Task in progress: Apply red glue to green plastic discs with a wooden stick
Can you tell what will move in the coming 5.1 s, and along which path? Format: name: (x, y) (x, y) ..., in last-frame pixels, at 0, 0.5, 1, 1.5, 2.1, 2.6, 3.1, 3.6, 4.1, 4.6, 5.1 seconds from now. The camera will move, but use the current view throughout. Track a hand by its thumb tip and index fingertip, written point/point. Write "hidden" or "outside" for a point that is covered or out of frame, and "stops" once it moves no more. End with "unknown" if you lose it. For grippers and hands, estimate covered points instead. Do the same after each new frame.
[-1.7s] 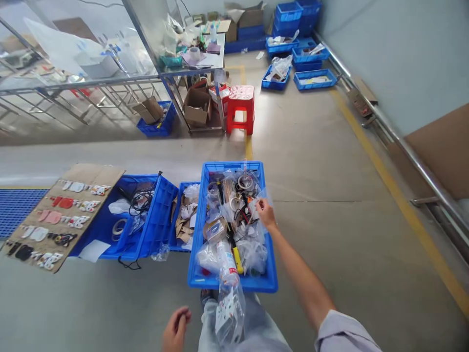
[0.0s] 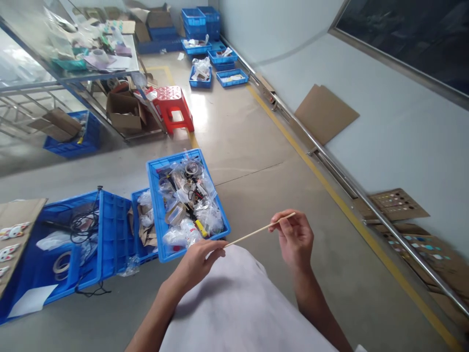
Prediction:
thin wooden stick: (256, 232) (226, 252) (220, 255) (205, 261) (204, 259) hidden hidden hidden hidden hidden hidden
left hand: (222, 250)/(229, 246) (211, 258)/(219, 259) (210, 272)/(219, 265) (214, 263)/(220, 263) (211, 264)/(218, 261) (207, 264)/(217, 258) unknown
right hand: (282, 220)/(282, 218) (231, 251)/(229, 249) (224, 253)/(229, 262) (221, 254)/(220, 262) (218, 254)/(215, 261) (222, 249)/(218, 256) (224, 250)/(219, 254) (224, 250)/(225, 256) (230, 255)/(231, 266) (231, 247)/(230, 253) (231, 248)/(231, 256)

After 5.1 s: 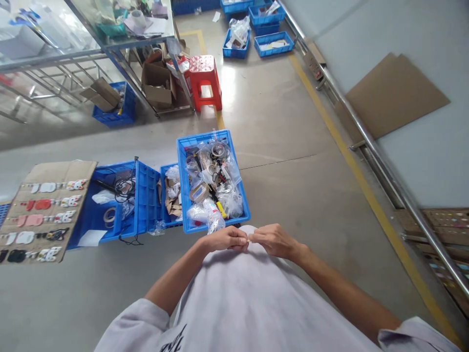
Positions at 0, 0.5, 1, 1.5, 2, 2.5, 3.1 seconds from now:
left hand: (251, 242)/(244, 252) (253, 240)/(245, 247) (247, 229)/(247, 234) (245, 233)/(242, 242) (228, 197)/(228, 200) (214, 208)/(215, 209) outside
right hand: (256, 237)/(254, 243) (257, 234)/(255, 240) (257, 224)/(255, 231) (259, 229)/(252, 235) (266, 213)/(263, 216) (238, 220)/(240, 225) outside

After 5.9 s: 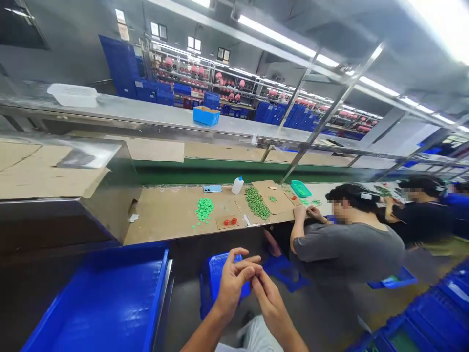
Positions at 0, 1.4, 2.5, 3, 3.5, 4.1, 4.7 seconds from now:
thin wooden stick: hidden (238, 208) (264, 139) (260, 152) (250, 201) (248, 203) (248, 205)
left hand: (255, 268)/(246, 254) (235, 205)/(235, 206) unknown
right hand: (254, 275)/(245, 268) (237, 205)/(236, 207) (262, 136)/(260, 136) (253, 152)/(249, 151) (246, 204)/(245, 205) (244, 208)/(243, 209) (243, 211)/(243, 212)

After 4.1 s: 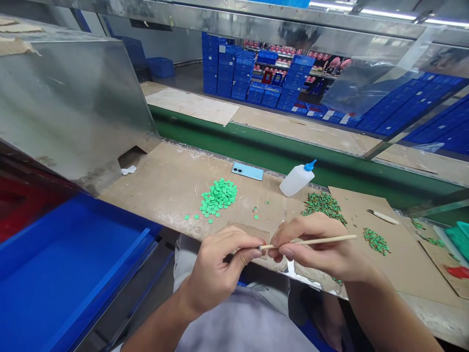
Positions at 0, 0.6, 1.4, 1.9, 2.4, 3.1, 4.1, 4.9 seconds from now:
thin wooden stick: (308, 242) (303, 246) (265, 240) (260, 266) (263, 298) (266, 331) (349, 309) (303, 237)
left hand: (257, 249)/(265, 252) (253, 249)/(262, 256) (241, 241)/(251, 246) (240, 254)/(246, 252) (203, 262)/(201, 255) (200, 278)/(194, 286) (247, 253)/(247, 232) (258, 218)/(260, 216)
right hand: (280, 251)/(277, 255) (275, 258)/(271, 262) (291, 250)/(281, 258) (273, 268)/(268, 273) (277, 303)/(283, 306) (269, 326)/(273, 340) (344, 319)/(328, 290) (296, 235)/(291, 231)

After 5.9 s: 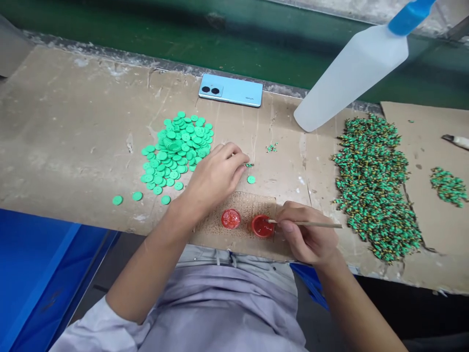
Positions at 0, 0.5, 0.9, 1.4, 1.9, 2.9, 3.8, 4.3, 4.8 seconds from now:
thin wooden stick: (303, 224) (299, 221) (299, 221) (313, 156) (286, 160) (292, 155) (307, 162) (293, 162) (288, 162)
tiny green frog figurine: (248, 165) (242, 166) (237, 167) (230, 168) (234, 172) (240, 180) (240, 181) (245, 182) (244, 183)
left hand: (245, 166)/(249, 165) (247, 170)/(250, 171) (239, 164)/(249, 163) (234, 167)/(244, 169) (246, 182)/(250, 178) (246, 182)/(250, 178) (248, 182)/(251, 181) stops
right hand: (281, 223)/(276, 228) (280, 221)/(274, 227) (281, 222)/(274, 227) (306, 156)/(293, 164) (273, 163)/(268, 169) (282, 155)/(275, 169) (295, 162)/(288, 174) (277, 165)/(274, 172) (275, 166)/(271, 173)

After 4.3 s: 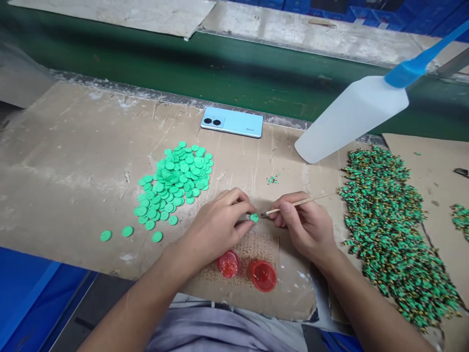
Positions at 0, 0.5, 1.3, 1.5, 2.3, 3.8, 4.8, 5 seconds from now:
thin wooden stick: (297, 203) (292, 202) (292, 205) (295, 212) hidden (326, 253) (299, 201) (299, 201)
right hand: (280, 205)/(276, 212) (277, 205)/(273, 212) (273, 208)/(271, 215) (275, 213)/(271, 219) unknown

